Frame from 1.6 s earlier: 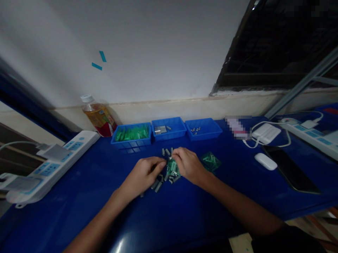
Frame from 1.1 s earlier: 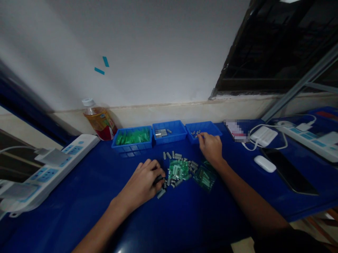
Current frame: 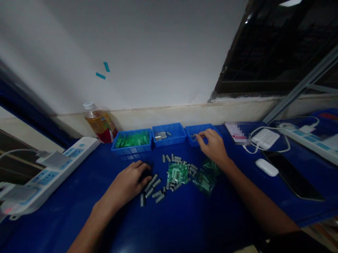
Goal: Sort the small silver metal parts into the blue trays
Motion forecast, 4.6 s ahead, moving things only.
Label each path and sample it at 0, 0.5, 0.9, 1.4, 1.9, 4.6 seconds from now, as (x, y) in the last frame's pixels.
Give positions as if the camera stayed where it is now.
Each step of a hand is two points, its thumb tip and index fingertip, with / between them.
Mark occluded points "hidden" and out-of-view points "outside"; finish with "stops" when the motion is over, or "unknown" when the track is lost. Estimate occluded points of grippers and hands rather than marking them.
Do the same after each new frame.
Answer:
silver metal cylinder: (154, 179) (152, 174) (157, 168) (170, 172) stops
left hand: (151, 175)/(153, 171) (153, 174)/(153, 174) (157, 169)/(157, 171) (168, 173)/(168, 172) (167, 174)/(167, 179) (165, 175)/(166, 176)
right hand: (196, 138)/(197, 140) (198, 137)/(200, 139) (190, 152)/(189, 149) (173, 174)/(171, 174) (172, 177)/(170, 174) (174, 179)/(172, 172)

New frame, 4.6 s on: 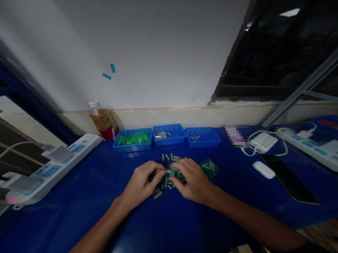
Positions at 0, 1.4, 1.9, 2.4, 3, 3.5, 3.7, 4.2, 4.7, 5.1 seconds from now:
silver metal cylinder: (168, 171) (169, 134) hidden hidden hidden hidden hidden hidden hidden hidden
silver metal cylinder: (141, 197) (141, 197) (141, 197) (139, 195) (161, 161) (180, 131) (175, 130) (172, 131) hidden hidden
silver metal cylinder: hidden (147, 177) (147, 177) (147, 177) (147, 177) (147, 177) (146, 172) (148, 165) (156, 164) (156, 163)
right hand: (172, 176)/(171, 170) (170, 134)/(173, 134) (169, 136)/(170, 130) (172, 136)/(172, 131) (165, 163)/(161, 157) (181, 133)/(181, 132) (177, 130)/(177, 129) (174, 127)/(175, 128) (176, 130)/(175, 131) (171, 135)/(170, 137)

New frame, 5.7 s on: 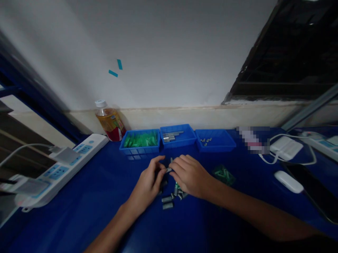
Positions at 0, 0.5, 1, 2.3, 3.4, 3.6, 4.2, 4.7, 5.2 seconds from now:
silver metal cylinder: (169, 170) (183, 132) (180, 133) hidden hidden hidden hidden hidden hidden
silver metal cylinder: (164, 183) (164, 181) (163, 179) (161, 184) (177, 160) (183, 133) (183, 134) hidden hidden
silver metal cylinder: (157, 194) (157, 194) (157, 194) hidden hidden hidden (166, 165) (176, 173) (178, 172)
left hand: (164, 169)/(165, 158) (167, 182)/(164, 178) (162, 181)/(162, 181) (159, 185)/(160, 186) (171, 167)/(172, 160) (170, 167)/(175, 158) (168, 166)/(168, 165) (176, 171)/(174, 173) (174, 175)/(176, 172)
right hand: (172, 175)/(170, 171) (185, 132)/(186, 131) (183, 132)/(184, 130) (179, 135)/(179, 131) (180, 157)/(178, 157) (186, 133)/(186, 133) (183, 134)/(184, 130) (180, 176)/(179, 176) (182, 175)/(180, 176)

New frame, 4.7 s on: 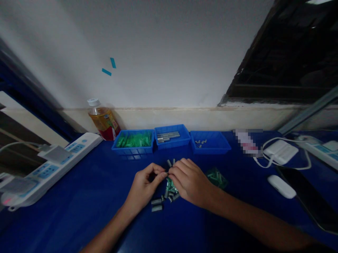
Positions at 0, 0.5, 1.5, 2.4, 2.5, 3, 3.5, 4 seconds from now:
silver metal cylinder: (167, 174) (169, 174) (175, 133) hidden hidden hidden hidden hidden
silver metal cylinder: (169, 163) (169, 163) (169, 164) (162, 156) (162, 156) (167, 137) (172, 133) hidden
silver metal cylinder: (174, 162) (174, 162) (174, 162) hidden hidden hidden (166, 164) (165, 163)
left hand: (166, 173)/(165, 174) (165, 177)/(167, 174) (166, 165)/(169, 164) (158, 158)/(157, 156) (159, 158)/(157, 153) (162, 172)/(177, 161) (166, 166)/(169, 160) (165, 166)/(168, 161)
right hand: (170, 178)/(170, 178) (173, 177)/(170, 178) (178, 137)/(177, 137) (162, 160)/(161, 159) (163, 155)/(163, 155) (170, 141)/(170, 141) (171, 133)/(177, 139) (174, 136)/(172, 139)

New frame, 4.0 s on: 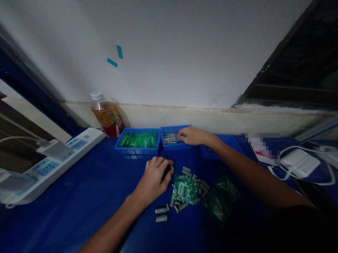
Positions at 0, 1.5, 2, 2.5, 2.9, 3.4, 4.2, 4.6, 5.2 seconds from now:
silver metal cylinder: (171, 167) (174, 170) (186, 133) (183, 136) hidden hidden hidden hidden hidden
silver metal cylinder: (161, 210) (161, 210) (161, 210) (168, 202) (173, 195) (178, 188) (185, 135) (179, 137) hidden
left hand: (171, 171)/(174, 166) (171, 171)/(170, 158) (175, 177)/(174, 169) (166, 201)/(167, 201) (156, 192)/(159, 193) (177, 194)/(176, 191) (172, 193)/(171, 186) (163, 192)/(167, 190) (161, 186)/(166, 187)
right hand: (181, 138)/(179, 140) (178, 176)/(175, 172) (187, 136)/(185, 135) (186, 139)/(187, 138) (186, 145)/(186, 146) (180, 195)/(178, 195) (187, 138)/(185, 138) (184, 141)/(182, 141) (177, 143)/(179, 139)

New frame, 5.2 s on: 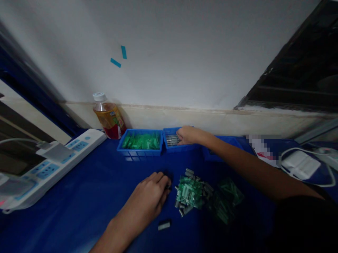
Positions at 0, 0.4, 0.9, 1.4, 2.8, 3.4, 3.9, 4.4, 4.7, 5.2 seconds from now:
silver metal cylinder: (164, 226) (164, 226) (164, 226) (164, 226) hidden (175, 187) (182, 162) (187, 145) (188, 137) hidden
small silver metal cap: hidden (172, 174) (218, 145) hidden hidden hidden hidden hidden hidden hidden
small silver metal cap: hidden hidden hidden (175, 176) (225, 145) hidden hidden hidden hidden hidden
silver metal cylinder: hidden hidden hidden (179, 208) (179, 208) (179, 208) (179, 208) (179, 208) (177, 200) (169, 180)
left hand: (165, 189)/(170, 190) (172, 173)/(167, 167) (177, 192)/(181, 184) (176, 177)/(174, 182) (166, 214)/(169, 214) (176, 181)/(172, 168) (182, 186)/(171, 183) (178, 181)/(175, 186) (178, 204)/(175, 200) (168, 182)/(172, 182)
right hand: (180, 144)/(181, 140) (175, 176)/(173, 170) (219, 146)/(219, 150) (202, 169)/(199, 162) (227, 146)/(226, 147) (180, 198)/(176, 180) (180, 197)/(171, 186) (188, 147)/(187, 147) (191, 140)/(191, 140) (188, 142)/(190, 139)

